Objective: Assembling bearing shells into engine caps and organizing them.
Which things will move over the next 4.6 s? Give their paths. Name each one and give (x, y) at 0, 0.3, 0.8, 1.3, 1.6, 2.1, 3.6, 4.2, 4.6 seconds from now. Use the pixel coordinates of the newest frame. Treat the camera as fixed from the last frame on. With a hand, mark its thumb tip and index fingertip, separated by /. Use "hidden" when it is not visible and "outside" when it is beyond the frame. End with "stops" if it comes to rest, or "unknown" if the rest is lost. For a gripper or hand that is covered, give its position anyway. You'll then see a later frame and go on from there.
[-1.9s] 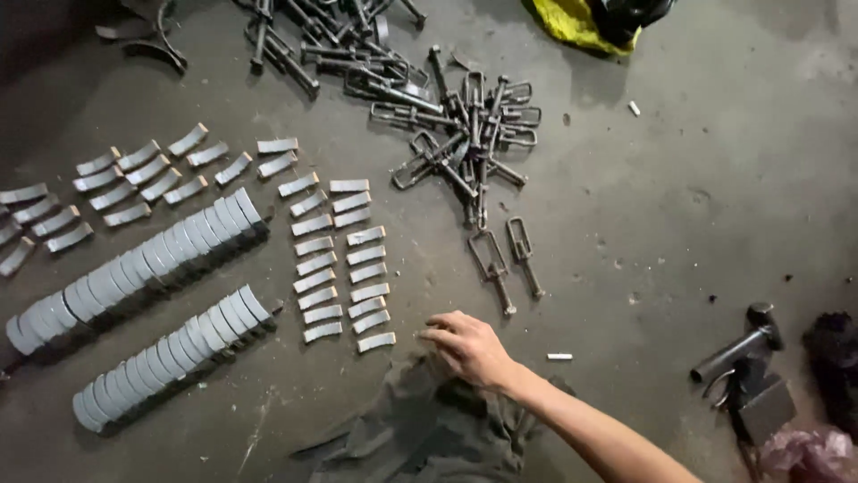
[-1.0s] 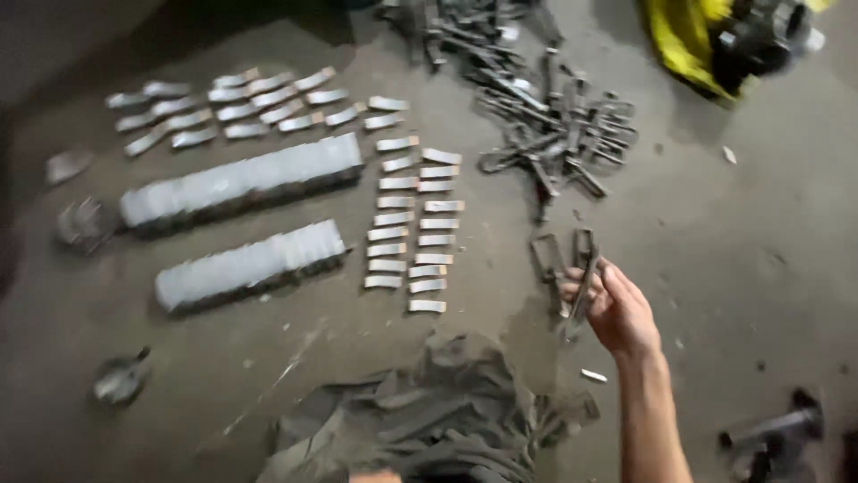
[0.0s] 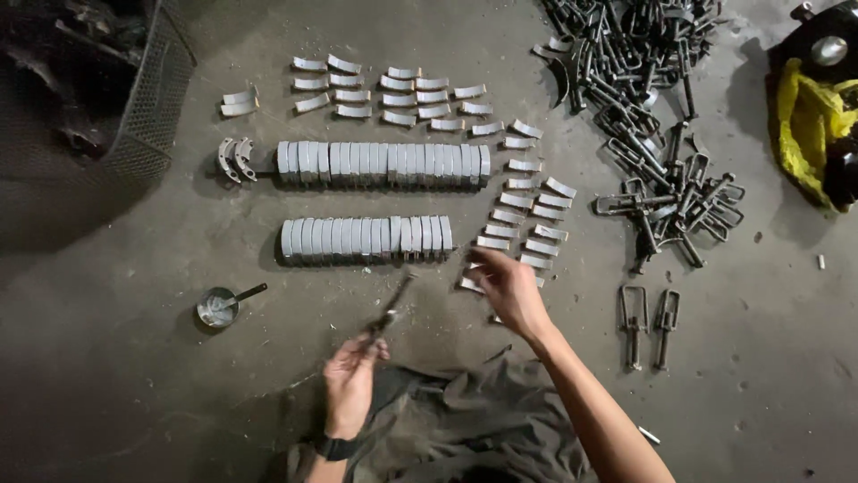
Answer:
steel screw clamp with hex bolt: (385, 317) (355, 317) (378, 312) (375, 319) (383, 333) (378, 326) (422, 260) (421, 280) (470, 294)
curved grey brake shoe: (445, 232) (445, 232) (445, 232) (445, 232) (445, 232) (445, 232) (408, 281) (405, 306) (453, 301)
left hand: (378, 351)/(380, 338) (346, 355)/(350, 345) (362, 352)/(365, 341) (361, 359)/(363, 346) (367, 367)/(370, 354) (362, 367)/(360, 349) (408, 314)/(392, 268) (401, 330)/(395, 311) (446, 330)/(460, 301)
right hand: (467, 281)/(463, 252) (459, 303)/(468, 302) (485, 421)/(488, 419) (530, 367)/(529, 355) (561, 396)/(554, 372) (493, 342)/(503, 336) (464, 340)/(456, 332) (470, 420)/(470, 414) (468, 320)/(461, 272)

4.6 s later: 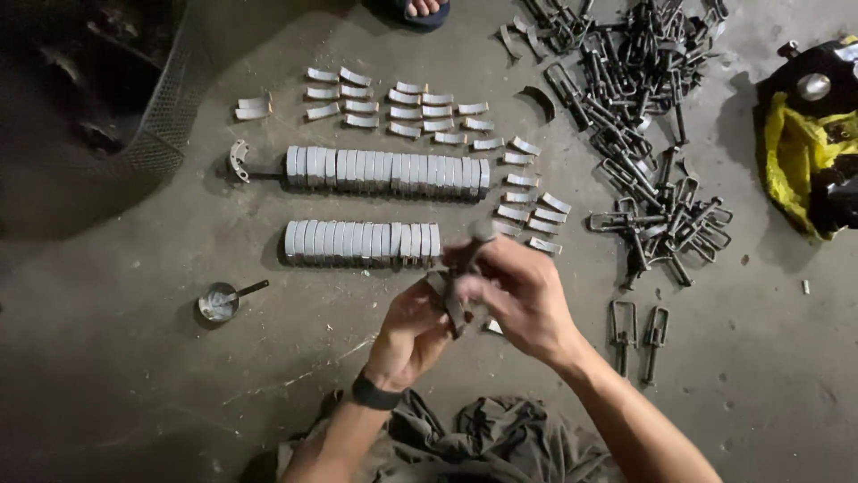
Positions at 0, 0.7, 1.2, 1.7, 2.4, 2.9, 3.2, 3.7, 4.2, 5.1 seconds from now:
steel screw clamp with hex bolt: (464, 272) (443, 266) (414, 275) (432, 267) (484, 315) (485, 305) (466, 279) (429, 269) (458, 269) (476, 287)
curved grey brake shoe: (448, 298) (418, 288) (403, 297) (421, 283) (446, 304) (445, 307) (411, 287) (422, 290) (434, 293) (452, 296)
curved lining strip: (472, 287) (472, 287) (482, 260) (446, 294) (424, 294) (428, 292) (429, 274) (432, 292) (446, 292) (421, 284)
dark curved metal backing strip: hidden hidden hidden hidden hidden hidden hidden (693, 249) (535, 302) (434, 294)
left hand: (439, 309)/(454, 284) (397, 286)/(410, 268) (376, 297)/(389, 273) (389, 288)/(410, 266) (423, 312)/(433, 285) (427, 306)/(445, 292) (421, 282)/(443, 268) (406, 274)/(418, 270) (415, 284)/(425, 267) (415, 293)/(428, 285)
right hand: (460, 292)/(455, 247) (470, 272)/(470, 229) (486, 287)/(483, 277) (465, 316)/(484, 300) (449, 327)/(453, 308) (468, 318)/(483, 282) (481, 285)/(490, 247) (681, 261)/(682, 253) (535, 312)/(544, 300) (443, 311)/(456, 299)

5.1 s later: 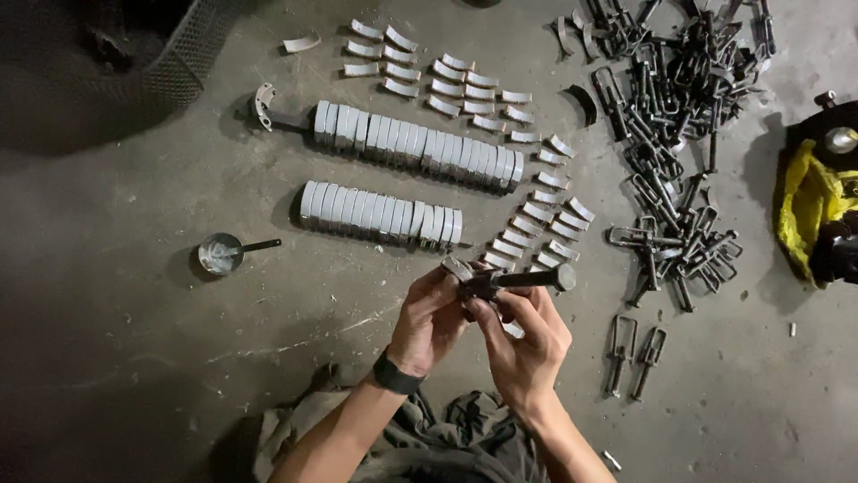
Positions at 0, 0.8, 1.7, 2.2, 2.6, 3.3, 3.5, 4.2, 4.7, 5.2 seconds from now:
steel screw clamp with hex bolt: (516, 280) (500, 283) (508, 285) (541, 323) (516, 313) (516, 314) (502, 300) (487, 306) (430, 297) (412, 316)
curved grey brake shoe: (465, 286) (454, 284) (454, 271) (460, 279) (466, 285) (484, 283) (481, 275) (471, 277) (460, 266) (463, 297)
curved lining strip: (457, 270) (445, 266) (456, 263) (467, 274) (477, 284) (496, 280) (492, 276) (482, 279) (456, 272) (453, 303)
dark curved metal backing strip: (471, 282) (460, 280) (463, 271) (473, 280) (481, 288) (499, 284) (495, 281) (485, 283) (453, 276) (449, 305)
wide steel screw clamp: (619, 353) (619, 353) (619, 353) (619, 353) (619, 353) (619, 353) (619, 353) (619, 353) (619, 353) (742, 399)
left hand: (449, 278)/(463, 272) (438, 274)/(457, 258) (459, 279)/(462, 261) (510, 328)/(532, 321) (485, 300)/(487, 280) (502, 322)/(502, 266) (470, 298)/(482, 247) (471, 298)/(478, 244) (438, 263)/(454, 258) (430, 280)/(461, 282)
right hand: (481, 301)/(496, 290) (498, 302)/(512, 255) (537, 300)/(553, 277) (550, 318)/(549, 312) (534, 323)/(547, 321) (533, 322)/(539, 354) (531, 316)/(532, 349) (508, 328)/(502, 359) (589, 336)/(587, 327) (726, 379)/(712, 369)

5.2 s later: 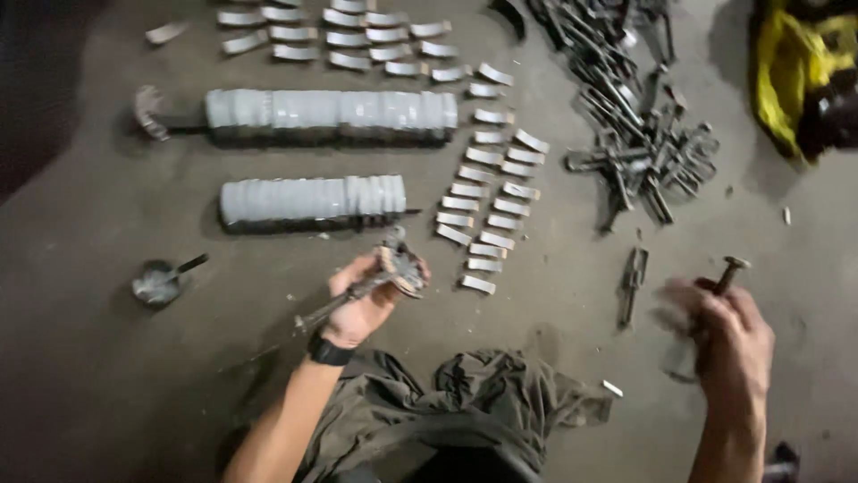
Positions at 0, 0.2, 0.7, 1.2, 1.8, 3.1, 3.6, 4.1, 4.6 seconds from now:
steel screw clamp with hex bolt: (351, 295) (357, 311) (358, 335) (359, 336) (353, 327) (379, 310) (377, 285) (420, 321) (422, 337)
curved grey brake shoe: (404, 266) (416, 288) (424, 314) (424, 312) (410, 295) (356, 284) (364, 264) (410, 295) (417, 317)
curved lining strip: (394, 274) (403, 293) (409, 321) (409, 319) (396, 303) hidden hidden hidden hidden
dark curved metal backing strip: (390, 276) (399, 296) (405, 323) (405, 321) (392, 306) hidden hidden hidden hidden
wide steel screw clamp: (711, 315) (548, 358) (479, 310) (636, 351) (569, 354) (443, 306) (414, 295) stops
narrow steel screw clamp: (633, 283) (633, 283) (633, 283) (633, 283) (633, 283) (633, 283) (630, 271) (551, 347) (429, 398)
left hand: (365, 254)/(399, 249) (380, 266)/(417, 276) (389, 290)/(418, 288) (394, 295)/(424, 296) (380, 283)/(410, 277) (377, 312)/(372, 280) (389, 284)/(377, 259) (409, 322)/(405, 293) (401, 353)/(410, 324)
right hand: (691, 299)/(679, 290) (549, 349)/(533, 322) (518, 314)/(502, 277) (536, 306)/(529, 279) (536, 325)/(525, 306) (435, 324)/(452, 319) (628, 263)/(659, 267) (526, 357)/(489, 314) (439, 428)/(429, 418)

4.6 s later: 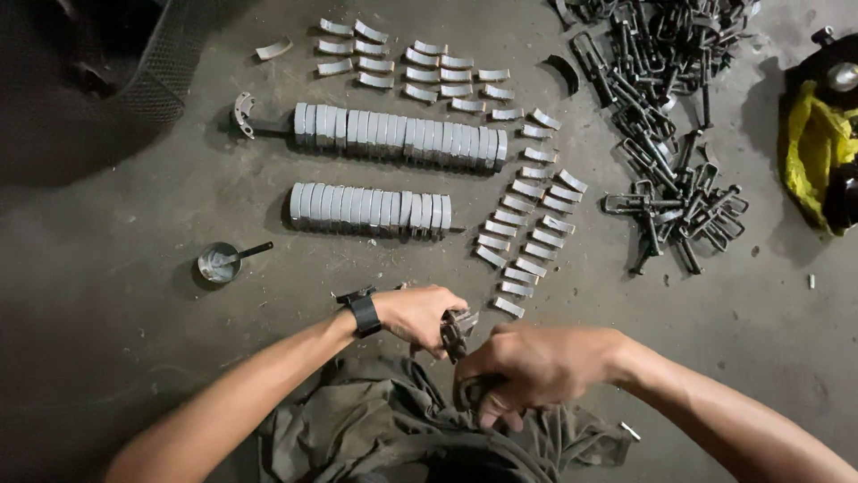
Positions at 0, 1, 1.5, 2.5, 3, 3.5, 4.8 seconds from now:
steel screw clamp with hex bolt: (459, 346) (449, 287) (451, 279) (327, 191) hidden hidden hidden
curved grey brake shoe: (456, 326) (421, 252) (427, 230) (318, 150) hidden hidden hidden
narrow steel screw clamp: (480, 389) (558, 302) (478, 329) (514, 311) (603, 302) (597, 325) (597, 325)
steel screw clamp with hex bolt: hidden hidden hidden hidden hidden (680, 240) (440, 281)
left hand: (438, 359)/(448, 333) (420, 279)/(421, 222) (388, 287)/(371, 261) (321, 184)/(331, 202) (142, 68)/(138, 67) unknown
right hand: (485, 421)/(473, 413) (528, 335)/(512, 306) (458, 292)/(453, 305) (515, 317)/(507, 305) (595, 316)/(618, 289) (667, 242)/(682, 239) (484, 254)/(474, 231)

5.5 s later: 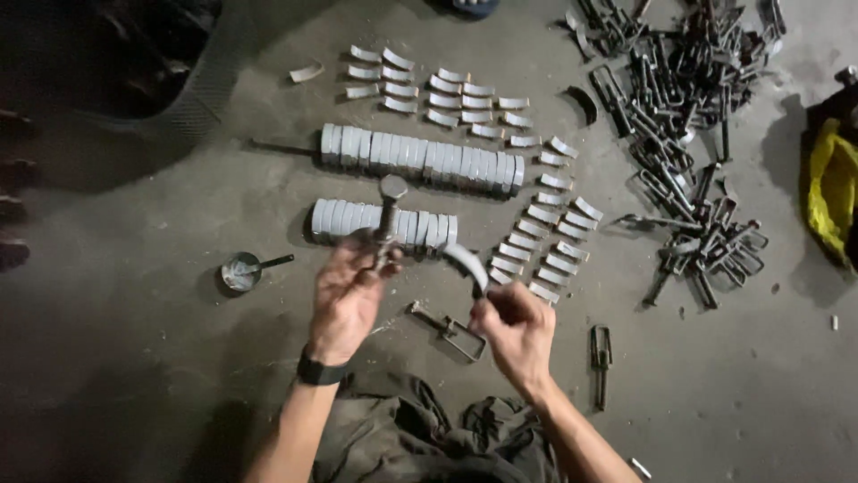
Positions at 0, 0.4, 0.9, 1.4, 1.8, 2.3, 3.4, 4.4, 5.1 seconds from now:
steel screw clamp with hex bolt: (386, 228) (404, 209) (460, 235) (476, 246) (476, 256) (452, 262) (523, 332) (506, 281) (443, 256)
curved grey brake shoe: (468, 267) (433, 268) (429, 271) (442, 266) (454, 267) (438, 276) (467, 307) (466, 293) (452, 272)
curved lining strip: (519, 326) (519, 326) (519, 326) (519, 326) (519, 326) (512, 325) (467, 295) (476, 303) (458, 286)
left hand: (371, 274)/(372, 247) (404, 272)/(409, 223) (419, 275)/(420, 245) (430, 262)/(440, 248) (439, 266)/(450, 258) (419, 273)/(432, 256) (460, 310)/(474, 283) (450, 284)/(475, 268) (432, 269)/(445, 250)
right hand: (487, 298)/(485, 296) (451, 303)/(455, 303) (457, 236)/(452, 211) (457, 251)/(470, 235) (502, 290)/(520, 237) (502, 341)/(498, 316) (483, 339)/(502, 315) (490, 284)/(505, 256) (607, 237)/(613, 205)

